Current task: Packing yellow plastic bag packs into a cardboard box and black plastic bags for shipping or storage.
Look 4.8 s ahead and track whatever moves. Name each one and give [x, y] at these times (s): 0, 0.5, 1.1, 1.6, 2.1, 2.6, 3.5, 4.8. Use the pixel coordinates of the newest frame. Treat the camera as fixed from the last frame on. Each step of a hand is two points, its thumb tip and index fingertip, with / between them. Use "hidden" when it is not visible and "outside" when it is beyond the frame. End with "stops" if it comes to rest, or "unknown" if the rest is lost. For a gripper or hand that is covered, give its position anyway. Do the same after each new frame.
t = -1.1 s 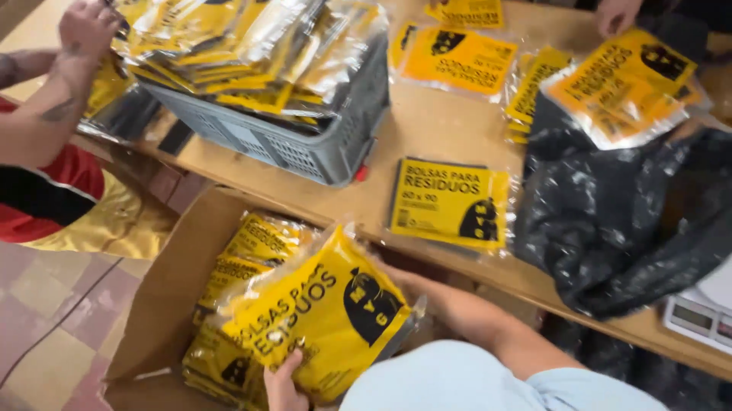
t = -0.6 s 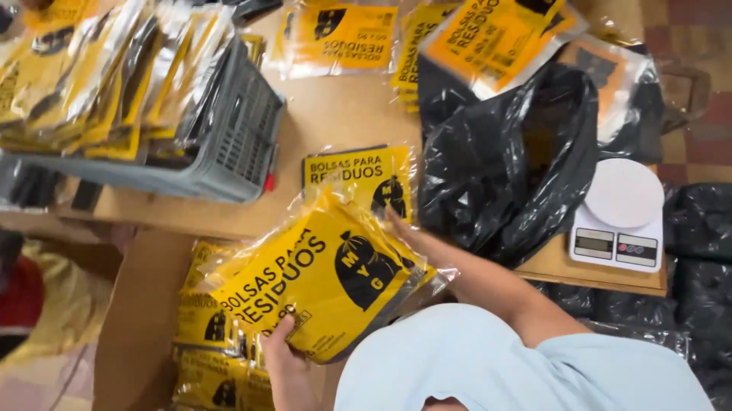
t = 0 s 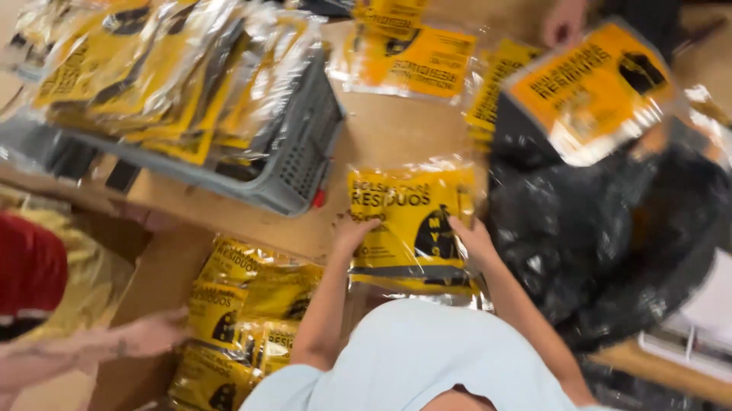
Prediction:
stack of yellow bag packs: [412, 226] [411, 224] [411, 172] [411, 164] stops
large black plastic bag: [606, 240] [606, 240] [606, 240] [601, 245] [580, 255] [592, 250] stops
yellow bag pack: hidden hidden hidden hidden hidden hidden [431, 200] [409, 246]
left hand: [386, 219]/[357, 213] [385, 217]/[364, 212] [388, 165]/[359, 160] [436, 196]/[439, 177] [548, 246]/[530, 238] [371, 168]/[359, 162] [382, 213]/[372, 202] [370, 165]/[360, 158]
right hand: [442, 219]/[461, 217] [428, 225]/[450, 226] [439, 179]/[457, 169] [548, 254]/[549, 258] [650, 269]/[657, 258] [495, 230]/[490, 215] [465, 205]/[485, 188] [435, 193]/[437, 179]

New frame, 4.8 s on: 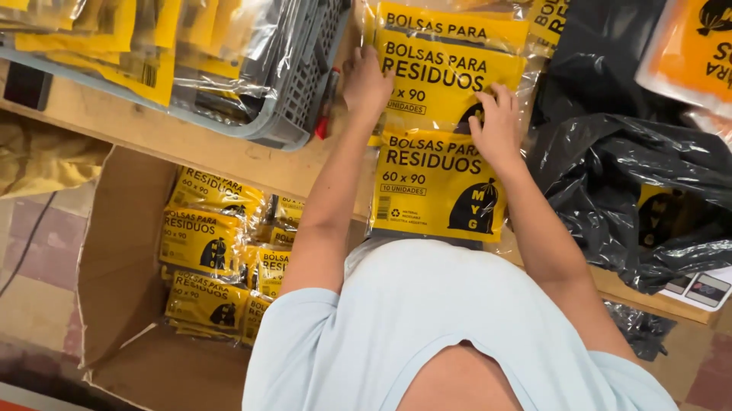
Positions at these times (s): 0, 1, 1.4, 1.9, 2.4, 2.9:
yellow bag pack: [444, 86] [441, 69] [486, 86] [471, 192] [454, 187] [438, 187]
left hand: [388, 69]/[375, 57] [396, 53]/[385, 47] [472, 86]/[461, 73] [408, 176]/[408, 179] [398, 174]/[386, 169] [376, 61]/[367, 56]
right hand: [472, 113]/[477, 93] [460, 111]/[466, 84] [552, 72]/[579, 46] [561, 176]/[555, 182] [469, 201]/[473, 175] [469, 99]/[479, 84]

